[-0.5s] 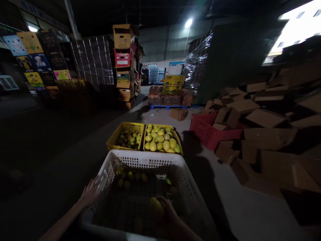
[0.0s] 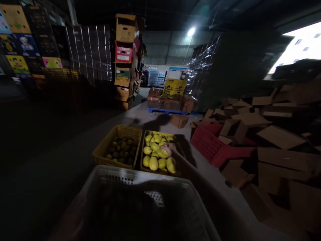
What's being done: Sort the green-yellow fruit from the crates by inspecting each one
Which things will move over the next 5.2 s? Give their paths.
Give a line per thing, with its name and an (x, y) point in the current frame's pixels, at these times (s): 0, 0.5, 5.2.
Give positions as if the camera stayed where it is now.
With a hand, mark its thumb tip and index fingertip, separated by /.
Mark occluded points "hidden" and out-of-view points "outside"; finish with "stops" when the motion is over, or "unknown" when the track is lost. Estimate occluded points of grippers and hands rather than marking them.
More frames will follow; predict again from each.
left hand: (82, 218)/(90, 199) (72, 223)/(82, 206) unknown

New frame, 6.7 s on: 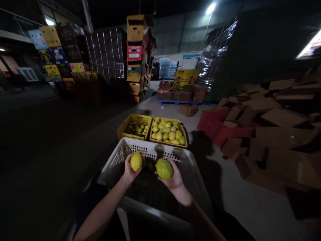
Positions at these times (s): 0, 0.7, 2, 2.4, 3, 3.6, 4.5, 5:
yellow lemon: (136, 161) (151, 172) (149, 173) (147, 165) (139, 165) (141, 166) (144, 163) (145, 163)
left hand: (135, 154)/(139, 152) (149, 162)/(154, 167) (154, 180)/(153, 165) (152, 173)/(147, 157) (136, 156)/(143, 159) (136, 158)/(145, 160) (142, 157)/(145, 157) (148, 172)/(143, 157)

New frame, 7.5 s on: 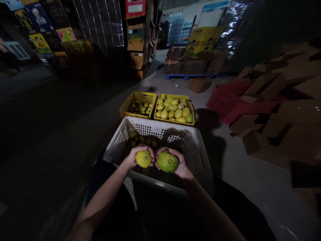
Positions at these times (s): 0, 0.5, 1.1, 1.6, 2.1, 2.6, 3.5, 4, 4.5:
large green citrus fruit: (168, 161) (165, 148) (164, 146) (167, 141) (167, 142) (170, 145) (168, 148) (169, 151) (167, 152)
yellow lemon: (144, 158) (142, 141) (143, 139) (142, 136) (147, 138) (141, 141) (142, 144) stops
left hand: (147, 147)/(151, 155) (137, 134)/(145, 133) (137, 135)/(150, 138) (146, 138)/(140, 133) (148, 141)/(144, 133) (139, 135)/(146, 137) (141, 141)/(144, 137) (141, 141)/(146, 137) (140, 141)/(142, 135)
right hand: (168, 150)/(160, 153) (169, 141)/(164, 140) (170, 140)/(161, 142) (166, 145)/(170, 138) (165, 148)/(170, 135) (175, 141)/(170, 140) (173, 138)/(165, 142) (172, 141)/(163, 145) (169, 143)/(161, 147)

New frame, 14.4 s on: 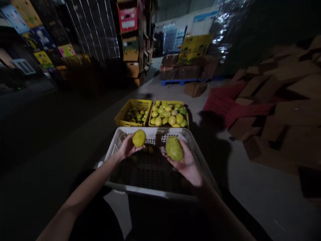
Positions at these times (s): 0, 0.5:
bumpy oblong green citrus fruit: (174, 149) (155, 148)
left hand: (136, 133)/(142, 136) (128, 136)/(136, 141)
right hand: (177, 139)/(169, 142) (156, 141)/(151, 143)

